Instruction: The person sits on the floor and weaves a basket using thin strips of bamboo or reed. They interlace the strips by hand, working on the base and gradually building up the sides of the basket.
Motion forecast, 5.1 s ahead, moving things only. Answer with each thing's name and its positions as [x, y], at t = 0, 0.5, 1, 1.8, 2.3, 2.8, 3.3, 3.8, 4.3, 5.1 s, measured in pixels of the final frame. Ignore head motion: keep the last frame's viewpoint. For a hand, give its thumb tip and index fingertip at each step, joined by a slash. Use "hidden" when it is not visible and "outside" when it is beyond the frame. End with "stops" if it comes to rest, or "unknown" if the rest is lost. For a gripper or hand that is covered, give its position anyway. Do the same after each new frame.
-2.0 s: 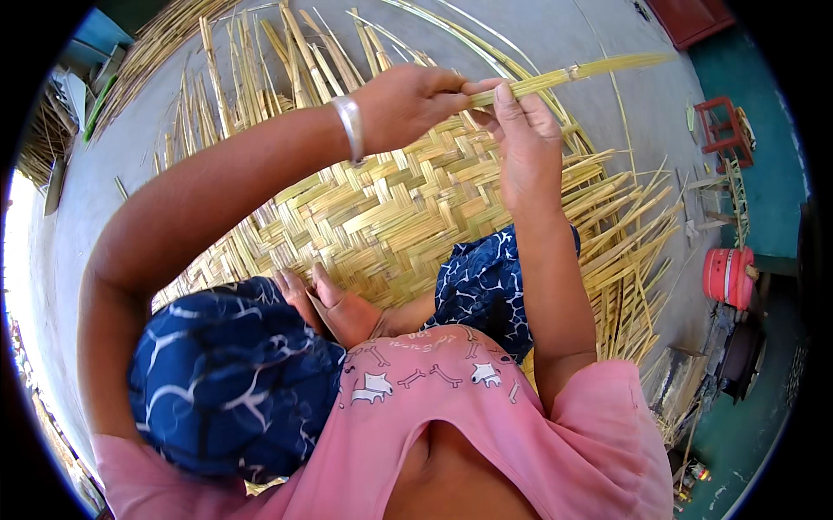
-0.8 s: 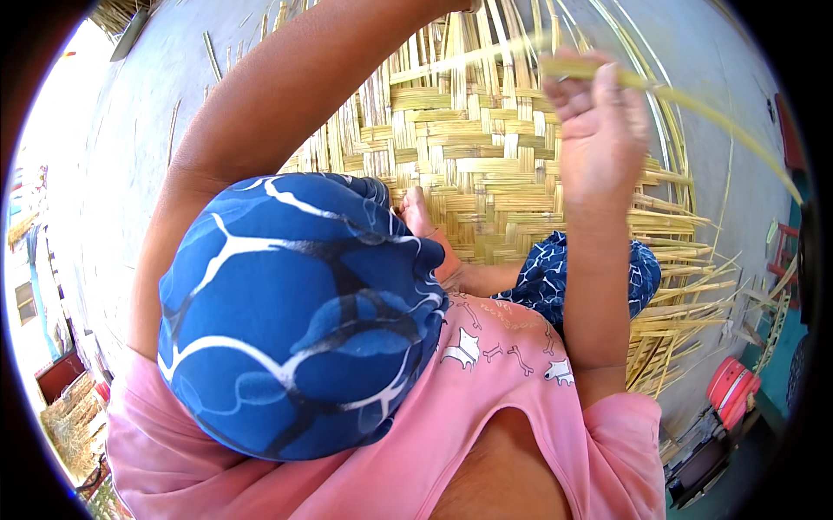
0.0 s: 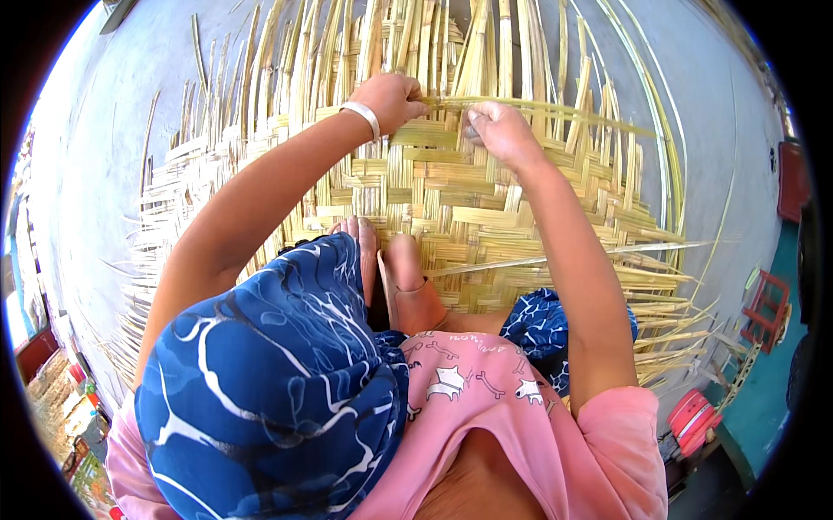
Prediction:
yellow-green reed weaving strip: [521, 107] [444, 38] [420, 39] [406, 45] [407, 48] [491, 69] [529, 127] [535, 135] [499, 65] [478, 69]
left hand: [425, 112]/[410, 105] [416, 93]/[407, 93] [410, 90]/[401, 87] [405, 90]/[393, 92] [410, 89]/[397, 89] [422, 105]/[416, 96] [416, 111]/[418, 102] [486, 129]/[485, 114] [485, 104]/[471, 107] [478, 102]/[469, 107]
right hand: [469, 115]/[464, 116] [474, 67]/[474, 66] [443, 53]/[454, 56] [430, 68]/[442, 65] [431, 66]/[465, 57] [490, 62]/[490, 54] [514, 123]/[512, 114] [534, 139]/[525, 126] [513, 91]/[510, 84] [488, 83]/[499, 81]

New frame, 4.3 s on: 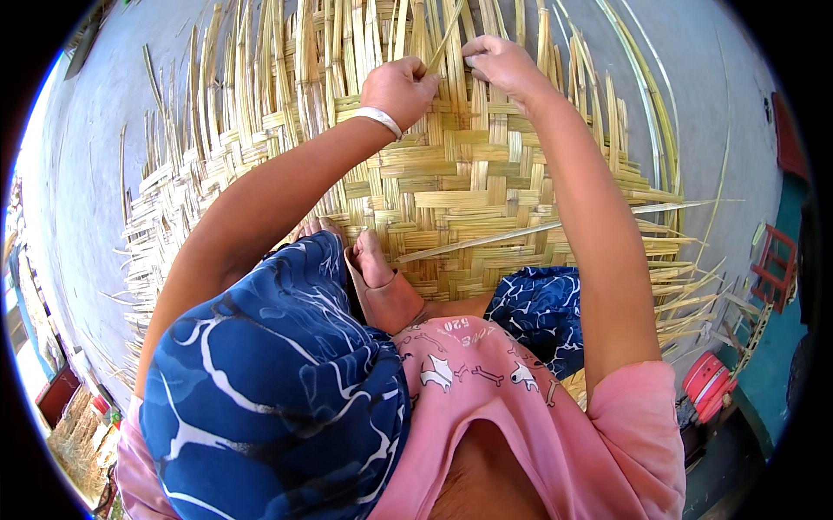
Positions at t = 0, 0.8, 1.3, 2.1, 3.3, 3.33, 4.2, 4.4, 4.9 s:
yellow-green reed weaving strip: [448, 34] [419, 40] [519, 87] [526, 103] [511, 104] stops
left hand: [438, 78]/[425, 83] [431, 77]/[424, 83] [433, 88]/[436, 82] [393, 116]/[418, 91] [403, 97]/[390, 113] [403, 97]/[390, 113] [403, 98]/[394, 109] [413, 99]/[398, 111] [409, 98]/[394, 116]
right hand: [468, 58]/[466, 51] [439, 55]/[453, 51] [498, 84]/[496, 76] [504, 94]/[504, 89] [398, 40]/[396, 39] [398, 41]/[396, 40] [413, 40]/[410, 45] [404, 40]/[419, 52] [401, 64]/[408, 69]

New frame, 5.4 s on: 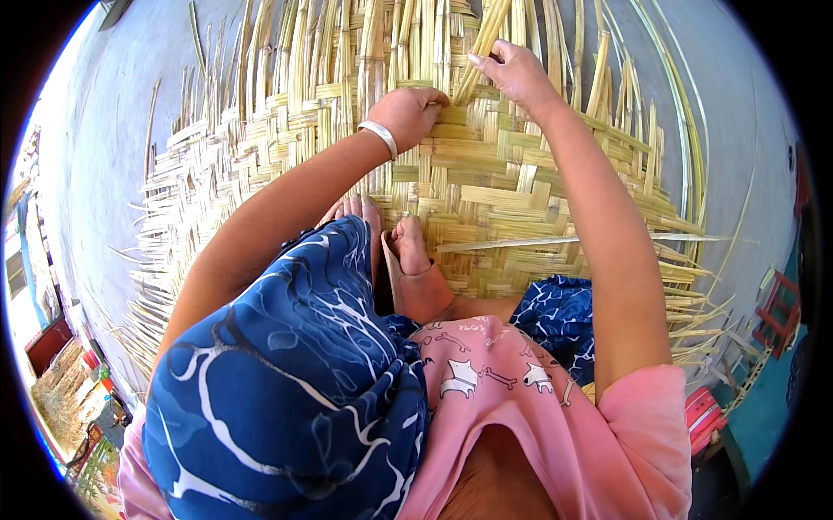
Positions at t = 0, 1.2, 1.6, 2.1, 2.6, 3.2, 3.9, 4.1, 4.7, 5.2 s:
yellow-green reed weaving strip: [579, 120] [579, 120] [579, 120] [579, 120] [604, 126] [637, 142] [573, 73] [572, 72] [615, 131] [625, 135]
left hand: [439, 107]/[442, 101] [445, 101]/[438, 95] [456, 87]/[442, 78] [457, 89]/[442, 83] [448, 97]/[432, 86] [552, 112]/[544, 96] [542, 77]/[529, 81] [545, 82]/[530, 81] [539, 110]/[535, 87] [532, 115]/[530, 103]
right hand: [469, 58]/[482, 63] [447, 71]/[461, 77] [454, 54]/[460, 59] [523, 97]/[528, 80] [631, 137]/[619, 133] [630, 127]/[616, 125] [569, 74]/[571, 72] [580, 76]/[577, 73] [598, 115]/[598, 114] [608, 118]/[606, 115]

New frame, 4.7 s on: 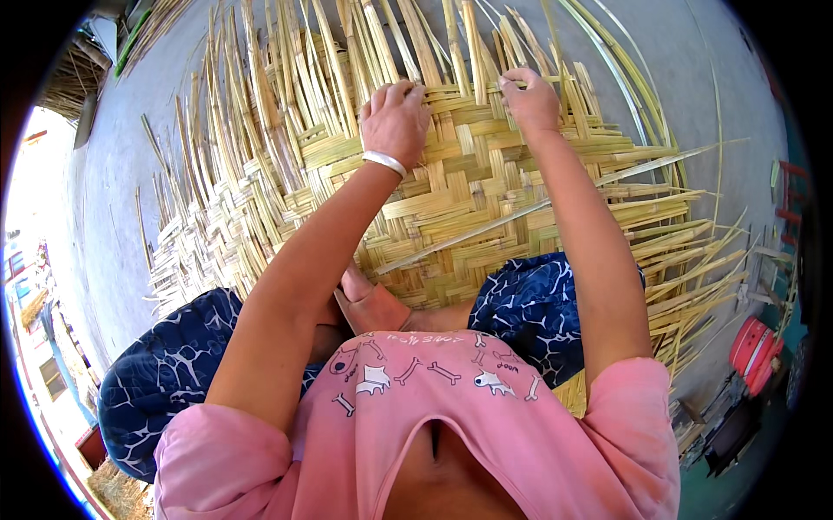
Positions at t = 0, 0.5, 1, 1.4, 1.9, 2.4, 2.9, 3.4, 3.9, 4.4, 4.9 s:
yellow-green reed weaving strip: [501, 88] [510, 86] [553, 82] [523, 44] [513, 46] [511, 65] [505, 90] stops
left hand: [432, 107]/[421, 87] [428, 114]/[425, 104] [520, 86]/[505, 80] [506, 67]/[492, 71] [498, 64]/[488, 69] [489, 70]/[494, 64] [491, 102]/[492, 83] [494, 105]/[465, 58] [471, 108]/[432, 68] [465, 130]/[439, 94] [475, 140]/[450, 97]
right hand: [501, 82]/[503, 81] [512, 80]/[511, 79] [576, 71]/[565, 62] [508, 25]/[506, 40] [509, 26]/[502, 33] [507, 42]/[507, 37] [515, 75]/[527, 63] [512, 77]/[526, 67] [494, 82]/[523, 65] [499, 82]/[528, 63] [509, 116]/[521, 73]

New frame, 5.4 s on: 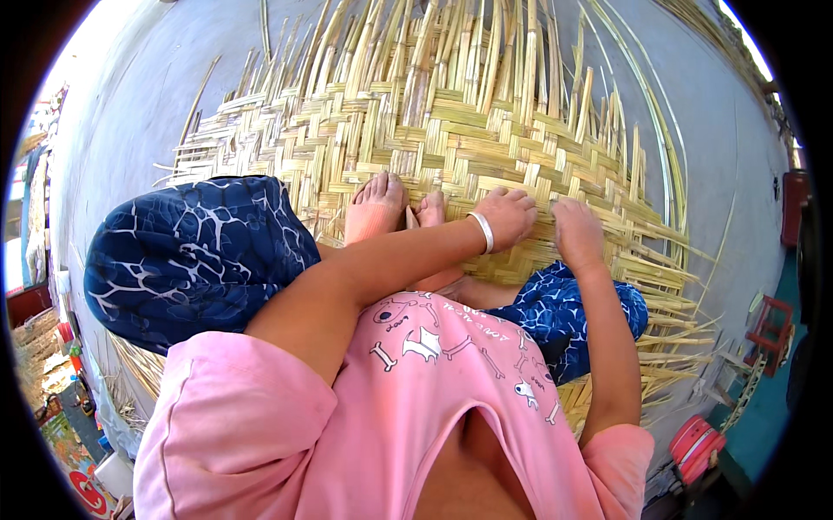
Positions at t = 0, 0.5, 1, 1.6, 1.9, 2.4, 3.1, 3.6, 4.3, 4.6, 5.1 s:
thin pale reed offcut: [553, 214] [560, 189] [528, 149] [512, 125] [386, 156] stops
long golden reed strip: hidden hidden hidden hidden hidden [587, 426] [689, 348] [600, 272] [526, 191] [428, 160] [335, 152]
left hand: [529, 230]/[530, 213] [550, 188]/[541, 202] [565, 110]/[581, 117] [423, 59]/[427, 60] [377, 95]/[379, 99] [383, 90]/[384, 95] [493, 119]/[480, 138] [649, 139]/[668, 186] unknown
right hand: [561, 222]/[559, 213] [562, 191]/[550, 194] [549, 205]/[536, 207] [636, 255]/[639, 255] [631, 374]/[632, 374] [593, 425]/[593, 425] [682, 351]/[679, 349] [591, 297]/[600, 290] [533, 375]/[561, 321] [560, 339]/[562, 314] [498, 193]/[498, 170]

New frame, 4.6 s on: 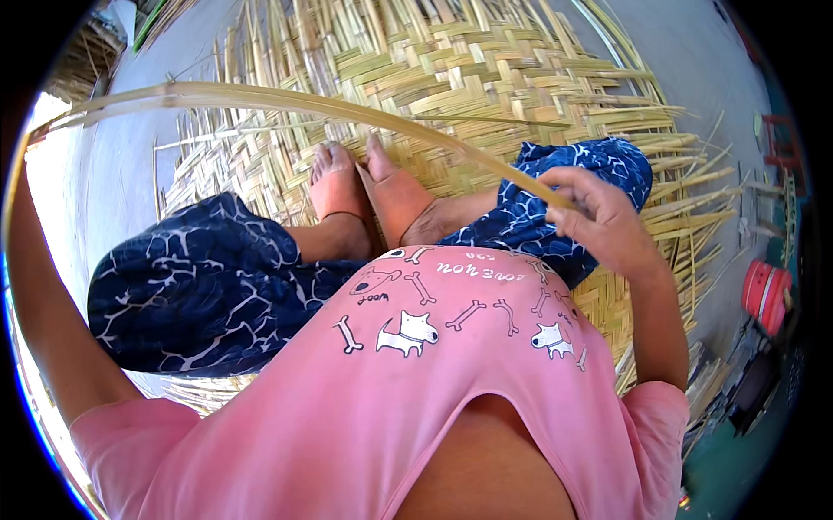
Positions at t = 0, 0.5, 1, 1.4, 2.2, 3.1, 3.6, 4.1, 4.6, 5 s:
long golden reed strip: [319, 107] [240, 147] [288, 106] [293, 112] [308, 79] [289, 95] [297, 109] [300, 111] [290, 105] [302, 116]
right hand: [556, 213]/[544, 185] [399, 97]/[390, 79] [301, 97]/[296, 89] [353, 52]/[348, 59] [415, 4]/[406, 5] [319, 28]/[334, 30] [320, 28]/[327, 28] [360, 7]/[361, 11] [331, 17]/[348, 11] [330, 5]/[331, 2]

